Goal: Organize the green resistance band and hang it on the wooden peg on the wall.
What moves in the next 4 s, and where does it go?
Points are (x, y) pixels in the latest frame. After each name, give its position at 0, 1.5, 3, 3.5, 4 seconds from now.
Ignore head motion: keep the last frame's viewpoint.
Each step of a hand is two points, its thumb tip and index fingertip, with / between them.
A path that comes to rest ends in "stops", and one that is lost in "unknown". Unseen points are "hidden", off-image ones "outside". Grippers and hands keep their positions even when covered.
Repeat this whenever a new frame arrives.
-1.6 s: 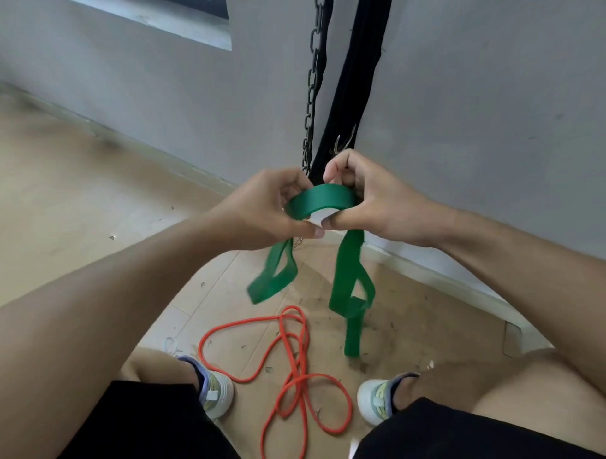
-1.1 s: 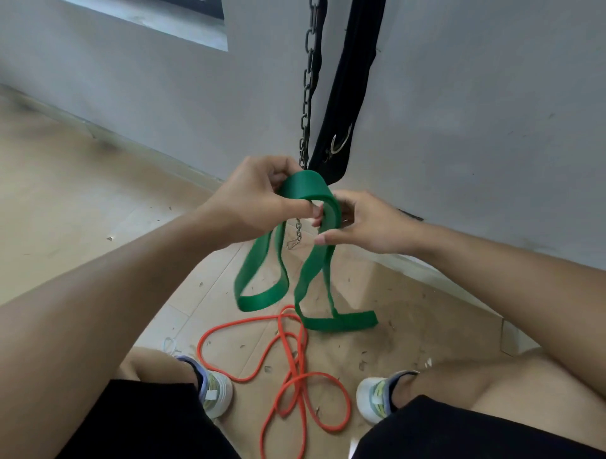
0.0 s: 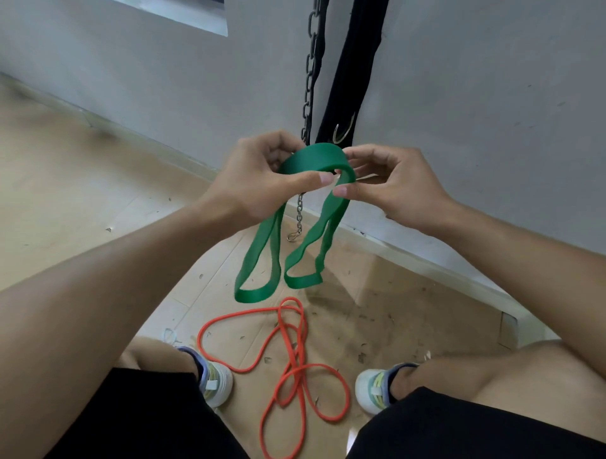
green resistance band: (317, 158) (308, 184) (324, 217) (324, 210) (314, 181)
left hand: (330, 177)/(313, 162) (329, 205)/(330, 163) (329, 246)/(324, 189) (327, 228)/(323, 212) (285, 204)/(290, 178)
right hand: (334, 193)/(335, 156) (271, 254)/(277, 211) (328, 239)/(334, 202) (326, 238)/(323, 203) (343, 226)/(340, 207)

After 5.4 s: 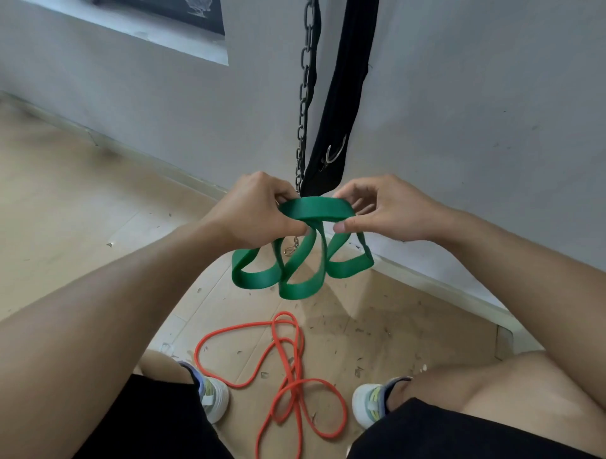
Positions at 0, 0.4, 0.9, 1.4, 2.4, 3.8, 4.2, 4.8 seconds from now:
green resistance band: (316, 208) (314, 200) (343, 164) outside hidden hidden hidden hidden
left hand: (307, 227)/(302, 213) (321, 214)/(315, 190) (336, 199)/(328, 159) outside unknown
right hand: (335, 228)/(331, 209) (318, 233)/(329, 190) (348, 185)/(355, 152) outside unknown

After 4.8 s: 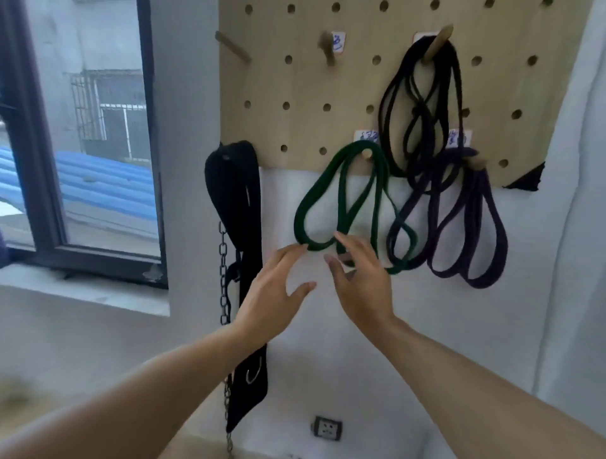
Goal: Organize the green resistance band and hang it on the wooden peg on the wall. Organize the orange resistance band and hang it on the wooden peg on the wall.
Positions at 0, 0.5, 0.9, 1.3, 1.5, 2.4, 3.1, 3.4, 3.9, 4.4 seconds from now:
orange resistance band: outside outside outside outside outside outside (225, 448) outside outside (226, 438)
left hand: (314, 279)/(304, 243) outside outside outside outside outside/(198, 437) (214, 422)/(192, 435) (229, 442)/(207, 443) (237, 447)/(217, 445) (201, 403)/(197, 402)
right hand: (329, 257)/(336, 232) outside outside outside outside outside outside/(244, 452) outside outside outside

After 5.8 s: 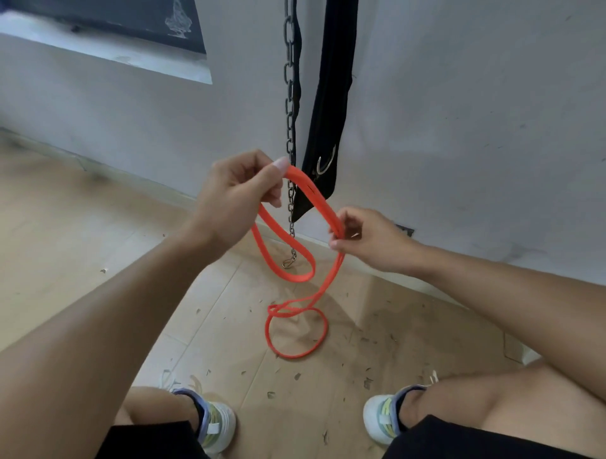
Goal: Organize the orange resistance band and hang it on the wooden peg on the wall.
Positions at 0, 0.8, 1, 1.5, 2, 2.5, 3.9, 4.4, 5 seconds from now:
orange resistance band: (312, 195) (328, 213) (327, 200) (309, 191) (310, 171) (311, 161) (295, 186) (300, 192) (293, 173)
left hand: (285, 161)/(281, 187) (330, 192)/(311, 207) (313, 187)/(303, 207) (330, 191)/(317, 211) (284, 149)/(279, 189) (281, 153)/(275, 181) (320, 167)/(301, 192) (312, 178)/(291, 191) (281, 153)/(279, 167)
right hand: (333, 247)/(332, 235) (325, 244)/(325, 237) (326, 238)/(327, 232) (321, 225)/(316, 207) (346, 211)/(347, 201) (345, 195)/(345, 180) (292, 233)/(291, 217) (289, 234)/(286, 217) (296, 210)/(295, 193)

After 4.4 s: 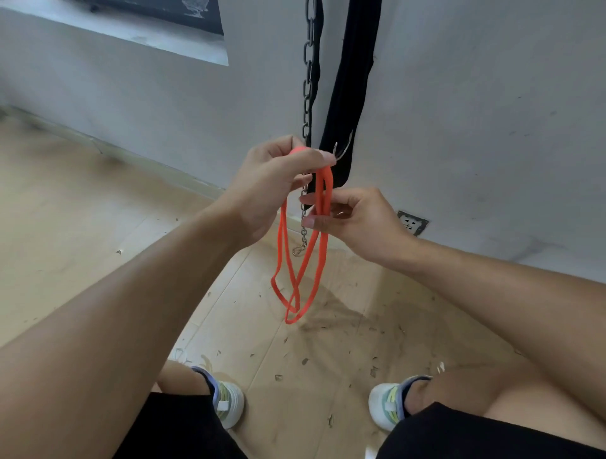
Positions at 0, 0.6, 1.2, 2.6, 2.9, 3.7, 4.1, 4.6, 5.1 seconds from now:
orange resistance band: (317, 175) (311, 156) (310, 158) (319, 201) (316, 206) (316, 196) (308, 192) (297, 169) (299, 182)
left hand: (331, 160)/(310, 173) (300, 134)/(298, 149) (307, 137)/(298, 164) (322, 142)/(345, 174) (315, 130)/(335, 155) (259, 124)/(255, 149) (296, 118)/(279, 144) (292, 122)/(274, 148) (285, 118)/(290, 140)
right hand: (304, 219)/(301, 201) (313, 194)/(312, 177) (314, 197)/(315, 184) (286, 226)/(295, 227) (291, 223)/(295, 220) (312, 217)/(310, 204) (308, 227)/(305, 220) (295, 236)/(296, 227) (291, 228)/(290, 210)

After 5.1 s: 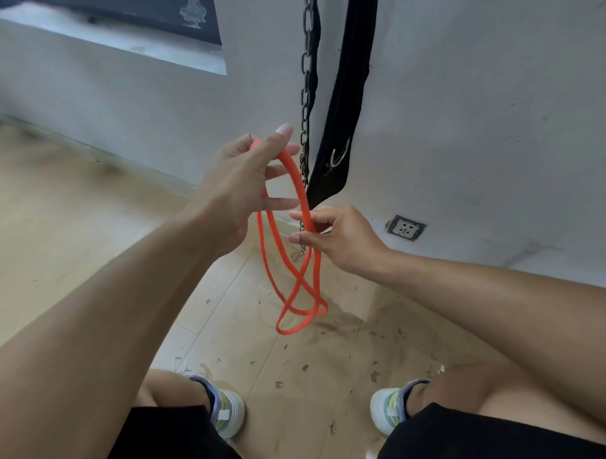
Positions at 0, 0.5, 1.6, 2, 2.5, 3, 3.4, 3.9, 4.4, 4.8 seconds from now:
orange resistance band: (298, 189) (288, 218) (318, 234) (307, 203) (330, 230) (326, 236) (325, 232) (321, 226) (345, 218) (442, 87)
left hand: (285, 127)/(290, 149) (289, 126)/(300, 140) (323, 209)/(315, 202) (282, 172)/(288, 171) (334, 227)/(317, 235) (331, 239)/(307, 249) (328, 238)/(305, 246) (328, 224)/(304, 232) (330, 204)/(313, 220) (408, 79)/(390, 109)
right hand: (291, 235)/(290, 217) (273, 249)/(290, 257) (304, 248)/(306, 247) (325, 242)/(327, 243) (323, 257)/(329, 257) (327, 262)/(322, 255) (325, 260)/(317, 251) (320, 253)/(322, 242) (348, 237)/(342, 218) (455, 120)/(470, 68)

